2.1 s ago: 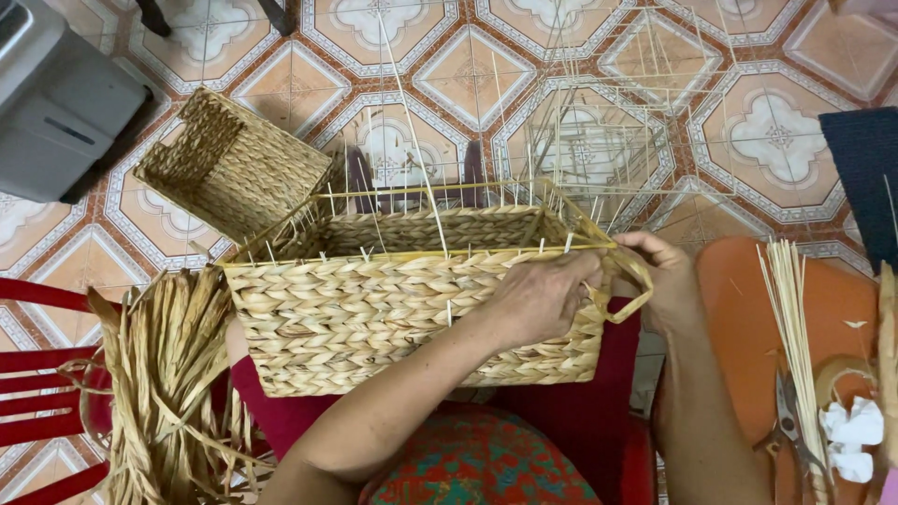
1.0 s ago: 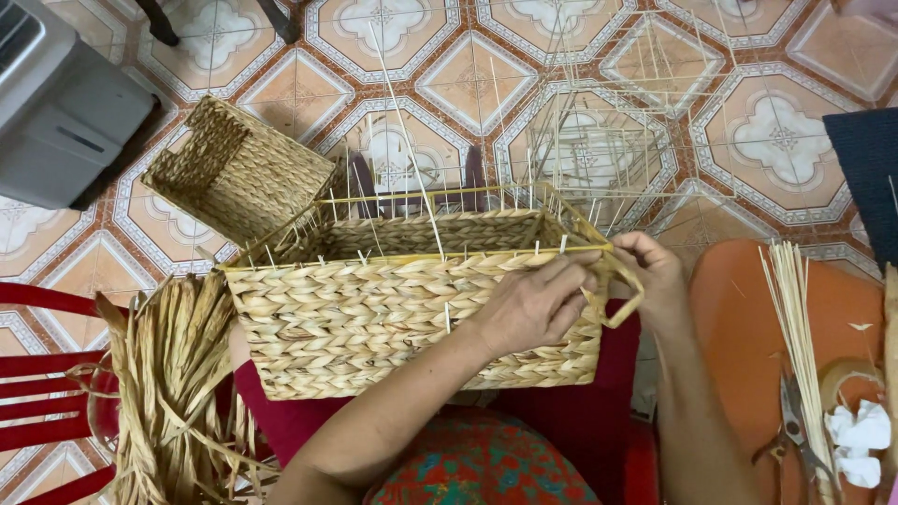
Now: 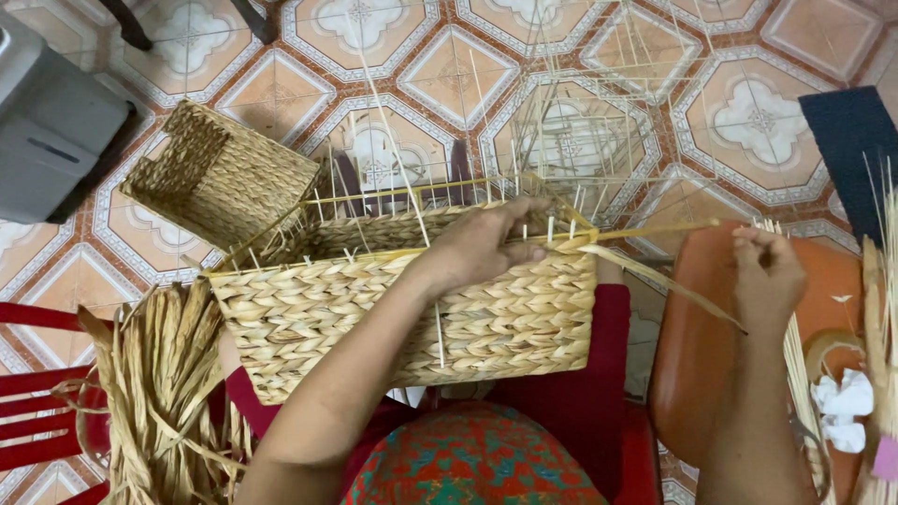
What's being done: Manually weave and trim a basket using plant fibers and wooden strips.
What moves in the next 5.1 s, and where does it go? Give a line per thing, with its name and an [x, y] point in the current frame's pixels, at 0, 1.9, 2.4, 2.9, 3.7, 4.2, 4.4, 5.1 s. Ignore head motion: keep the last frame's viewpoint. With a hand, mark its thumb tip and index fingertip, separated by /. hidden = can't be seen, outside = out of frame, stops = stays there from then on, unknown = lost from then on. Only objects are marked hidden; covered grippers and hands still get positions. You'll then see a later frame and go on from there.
metal scissors: [778, 405] [778, 405] [778, 405] [670, 346] [495, 250] [514, 275] [544, 338] [583, 444]
long thin wooden strip: [403, 171] [411, 157] [401, 140] [409, 136] [396, 110] [354, 107] [414, 134] [844, 297]
plant fiber weaving strand: [652, 230] [627, 272] stops
left hand: [548, 257]/[546, 219] [442, 192]/[435, 195] [424, 142]/[419, 146] [429, 142]/[426, 148] [428, 158]/[421, 163] [389, 137]/[398, 146] [434, 170]/[442, 173] [776, 387]/[790, 333]

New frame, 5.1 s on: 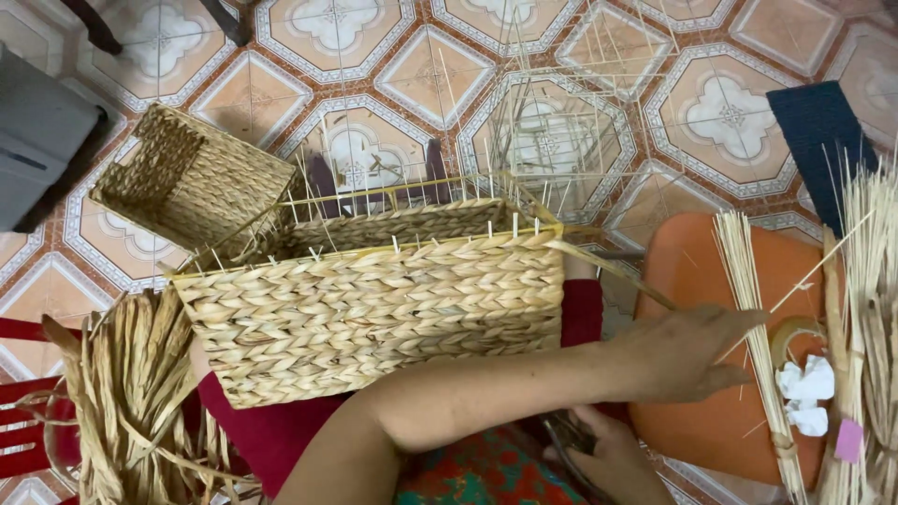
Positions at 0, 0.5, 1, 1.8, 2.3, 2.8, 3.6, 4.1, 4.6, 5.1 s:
metal scissors: [564, 438] [664, 292] [595, 229] [594, 226] [586, 221] [616, 176] [537, 168] [530, 166] [527, 161] [529, 157]
long thin wooden strip: [800, 285] [690, 276] stops
left hand: [740, 373]/[753, 321] [520, 294]/[531, 266] [514, 294]/[522, 259] [516, 297]/[525, 264] [514, 297]/[527, 269] [507, 218]/[506, 196] [523, 217]/[515, 209] [518, 215]/[514, 211] [515, 220]/[512, 217] [515, 237]/[507, 235]
right hand: [550, 453]/[551, 395] [669, 353]/[670, 290] [607, 271]/[601, 232] [614, 266]/[606, 230] [589, 266]/[592, 225] [593, 221]/[606, 173] [533, 207]/[541, 162] [530, 209]/[532, 164] [530, 206]/[530, 163] [534, 202]/[537, 154]

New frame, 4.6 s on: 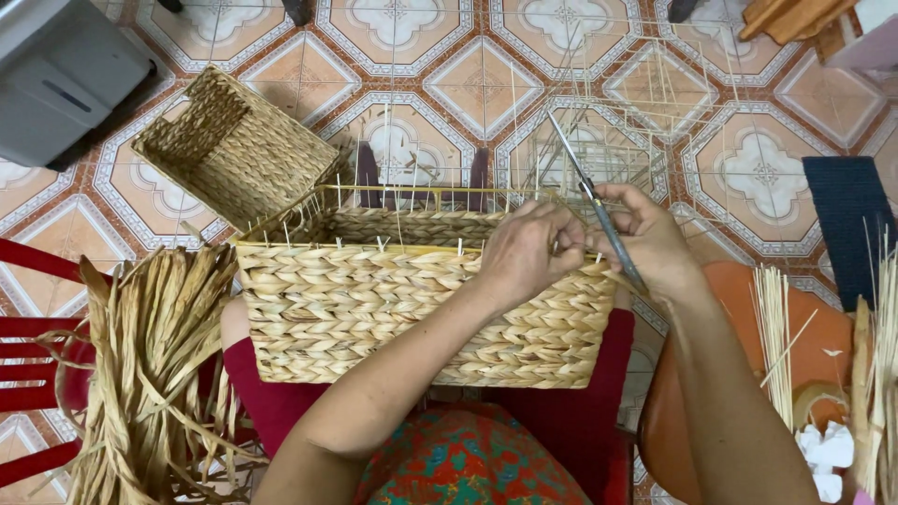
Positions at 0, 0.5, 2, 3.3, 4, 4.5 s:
metal scissors: [592, 194] [593, 189] [641, 316] [650, 352] [640, 260] [642, 266]
left hand: [570, 249]/[569, 245] [569, 265]/[562, 263] [591, 261]/[567, 259] [582, 213]/[569, 219] [559, 302]/[577, 276] [555, 305]/[575, 282]
right hand: [588, 238]/[592, 195] [591, 235]/[600, 188] [657, 373]/[666, 312] [663, 396]/[671, 335] [640, 308]/[646, 264] [642, 309]/[635, 266]

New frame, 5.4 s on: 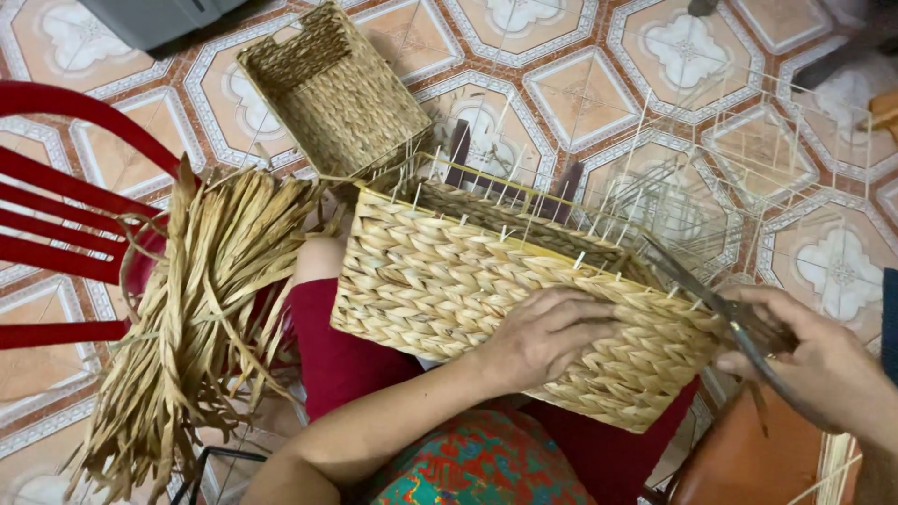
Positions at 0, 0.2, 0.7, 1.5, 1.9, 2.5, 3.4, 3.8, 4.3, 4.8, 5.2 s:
large woven basket: [519, 295] [514, 299] [508, 295] [514, 295] [498, 306] [490, 303] [516, 296] [524, 297] [522, 295] [532, 301] [529, 302]
metal scissors: [723, 309] [651, 296] [598, 265] [601, 244] [500, 224] [472, 216] [449, 302] [446, 299] [446, 319] [481, 313] [481, 298]
left hand: [593, 347]/[617, 329] [531, 316]/[550, 297] [504, 298]/[515, 269] [496, 298]/[507, 273] [428, 260]/[417, 225] [427, 260]/[418, 225] [408, 216]/[412, 193] [418, 227]/[402, 215] [414, 228]/[416, 205] [412, 223]/[419, 218] [413, 226]/[415, 221]
right hand: [719, 362]/[728, 314] [646, 347]/[664, 294] [585, 313]/[606, 270] [582, 292]/[602, 250] [507, 271]/[517, 234] [472, 261]/[483, 225] [449, 330]/[455, 271] [459, 324]/[448, 272] [479, 349]/[462, 288] [495, 347]/[498, 286] [487, 333]/[501, 276]

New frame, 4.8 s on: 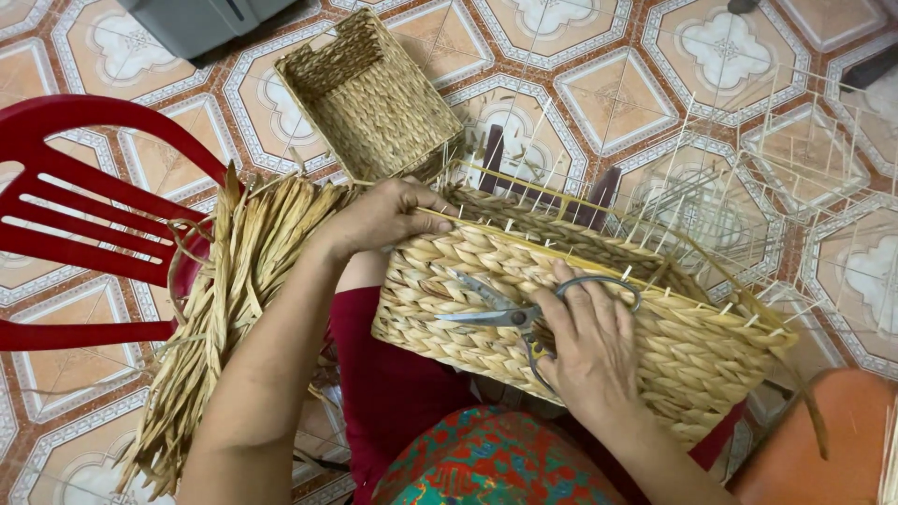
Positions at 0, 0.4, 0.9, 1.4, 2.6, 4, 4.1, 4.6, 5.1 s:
large woven basket: [572, 306] [570, 307] [572, 305] [582, 296] [570, 296] [558, 294] [564, 297] [554, 292] [550, 293]
metal scissors: [519, 317] [520, 303] [529, 303] [633, 357] [801, 385] outside outside stops
plant fiber weaving strand: [810, 400] [810, 400] [810, 400] [810, 400] [810, 400] [810, 400] [810, 400] [771, 335] [787, 302]
left hand: [449, 227]/[456, 222] [450, 229]/[451, 224] [451, 230]/[455, 220] [500, 222]/[503, 177] [665, 292]/[663, 249] [751, 320]/[751, 319] [757, 322]/[758, 319] [752, 307]/[761, 303] [759, 302]/[782, 290]
right hand: [533, 353]/[538, 290] [525, 338]/[541, 280] [551, 340]/[544, 279] [582, 366]/[611, 328] [689, 377]/[723, 346] outside outside [774, 352]/[773, 341] [759, 315]/[763, 297]

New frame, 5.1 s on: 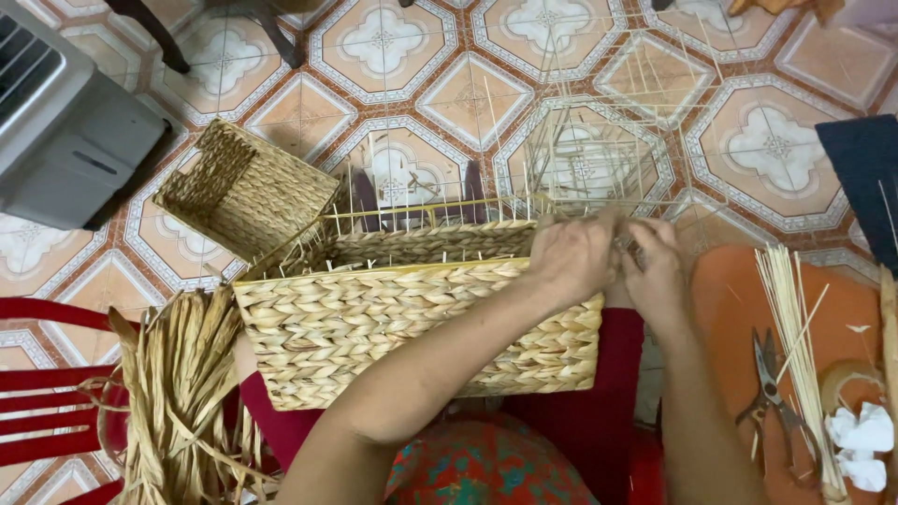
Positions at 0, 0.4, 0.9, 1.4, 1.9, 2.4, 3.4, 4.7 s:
large woven basket: [421, 311] [415, 287] [465, 269] [464, 348] [366, 476] [362, 455] [379, 441] [397, 436]
plant fiber weaving strand: [617, 238] [567, 162] [406, 247] [292, 436] [353, 491] [232, 444] outside outside
left hand: [595, 248]/[610, 230] [536, 141]/[552, 90] [309, 213]/[298, 140] [250, 397]/[243, 382] [277, 461]/[251, 452] [253, 435]/[238, 430] [257, 443]/[259, 427] [301, 433]/[310, 417]
right hand: [621, 255]/[618, 238] [644, 242]/[647, 228] [675, 250]/[656, 232] [641, 383]/[648, 359] [541, 419]/[524, 406] [312, 398]/[310, 395] [374, 484]/[372, 452] [417, 405]/[387, 389]

